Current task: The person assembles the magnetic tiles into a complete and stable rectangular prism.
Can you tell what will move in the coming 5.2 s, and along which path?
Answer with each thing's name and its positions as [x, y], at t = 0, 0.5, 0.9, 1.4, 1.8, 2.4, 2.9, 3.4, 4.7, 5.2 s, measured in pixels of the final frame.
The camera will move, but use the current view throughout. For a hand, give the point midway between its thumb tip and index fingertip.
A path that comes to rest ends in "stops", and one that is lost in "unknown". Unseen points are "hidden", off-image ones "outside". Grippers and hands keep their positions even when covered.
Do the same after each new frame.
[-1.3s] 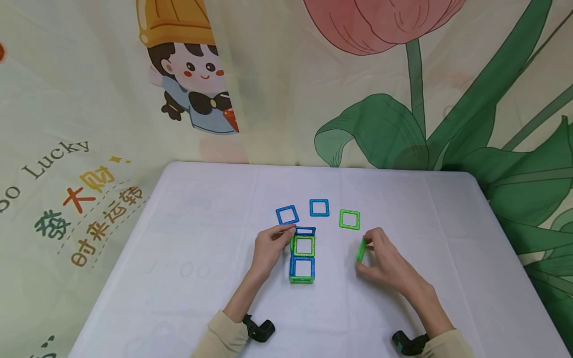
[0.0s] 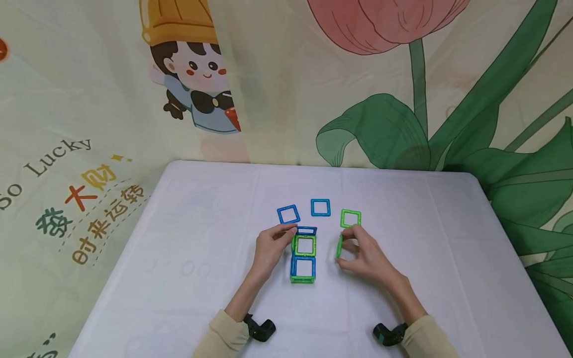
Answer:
green square magnetic tile: [339, 248] [331, 245] [326, 244] [319, 242] stops
right hand: [323, 246] [315, 244] [310, 242] [302, 241] [302, 241] [304, 238] [321, 229] [325, 220] [328, 222] [330, 224]

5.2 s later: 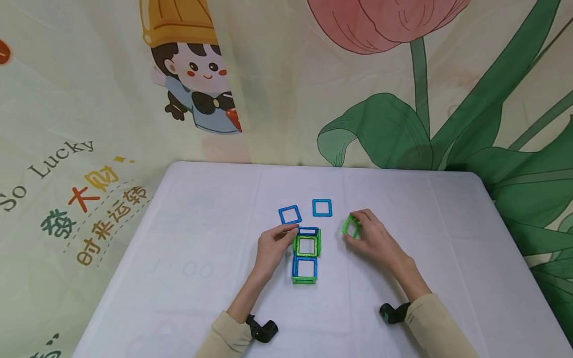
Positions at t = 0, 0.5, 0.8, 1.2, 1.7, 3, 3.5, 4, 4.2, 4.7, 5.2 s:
green square magnetic tile: [351, 227] [349, 234] [345, 241] [340, 254] [333, 262] [321, 265] [320, 265] [319, 266] [318, 266] [318, 265] [323, 261]
right hand: [331, 224] [332, 233] [328, 241] [324, 253] [316, 261] [304, 263] [304, 263] [303, 264] [304, 266] [300, 266] [311, 261]

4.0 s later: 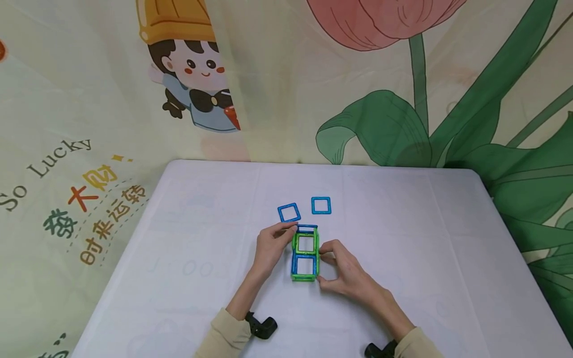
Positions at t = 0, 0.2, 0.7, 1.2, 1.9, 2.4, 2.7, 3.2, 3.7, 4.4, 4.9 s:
green and blue magnetic tile structure: [305, 254] [305, 254] [306, 253] [308, 250] [312, 249] [315, 246] stops
green square magnetic tile: [317, 240] [317, 240] [317, 240] [315, 237] [308, 234] stops
green square magnetic tile: [318, 264] [317, 264] [317, 263] [322, 259] [328, 245] [329, 236] stops
left hand: [283, 224] [283, 224] [286, 223] [282, 223] [276, 233] [279, 242] [281, 242] [281, 242] [280, 235] [277, 212] [278, 211]
right hand: [302, 262] [304, 263] [299, 264] [310, 259] [323, 246] [323, 236] [323, 231] [324, 235] stops

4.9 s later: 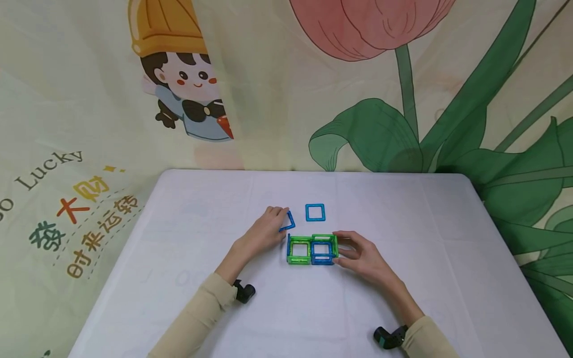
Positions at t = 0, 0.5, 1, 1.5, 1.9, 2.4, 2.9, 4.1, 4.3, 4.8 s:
blue square magnetic tile: [285, 221] [282, 221] [283, 218] [302, 227] [318, 236] [325, 242] stops
left hand: [273, 218] [269, 220] [273, 218] [293, 226] [308, 236] [315, 244] [315, 244] [298, 209] [300, 209] [303, 210]

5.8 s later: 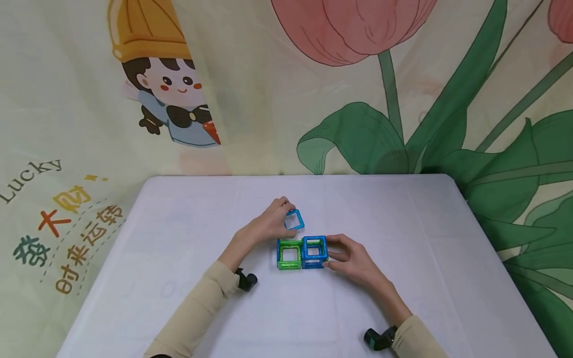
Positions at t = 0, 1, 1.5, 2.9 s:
blue square magnetic tile: [294, 220] [290, 240] [291, 246] [291, 248]
left hand: [282, 220] [281, 242] [282, 248] [278, 247]

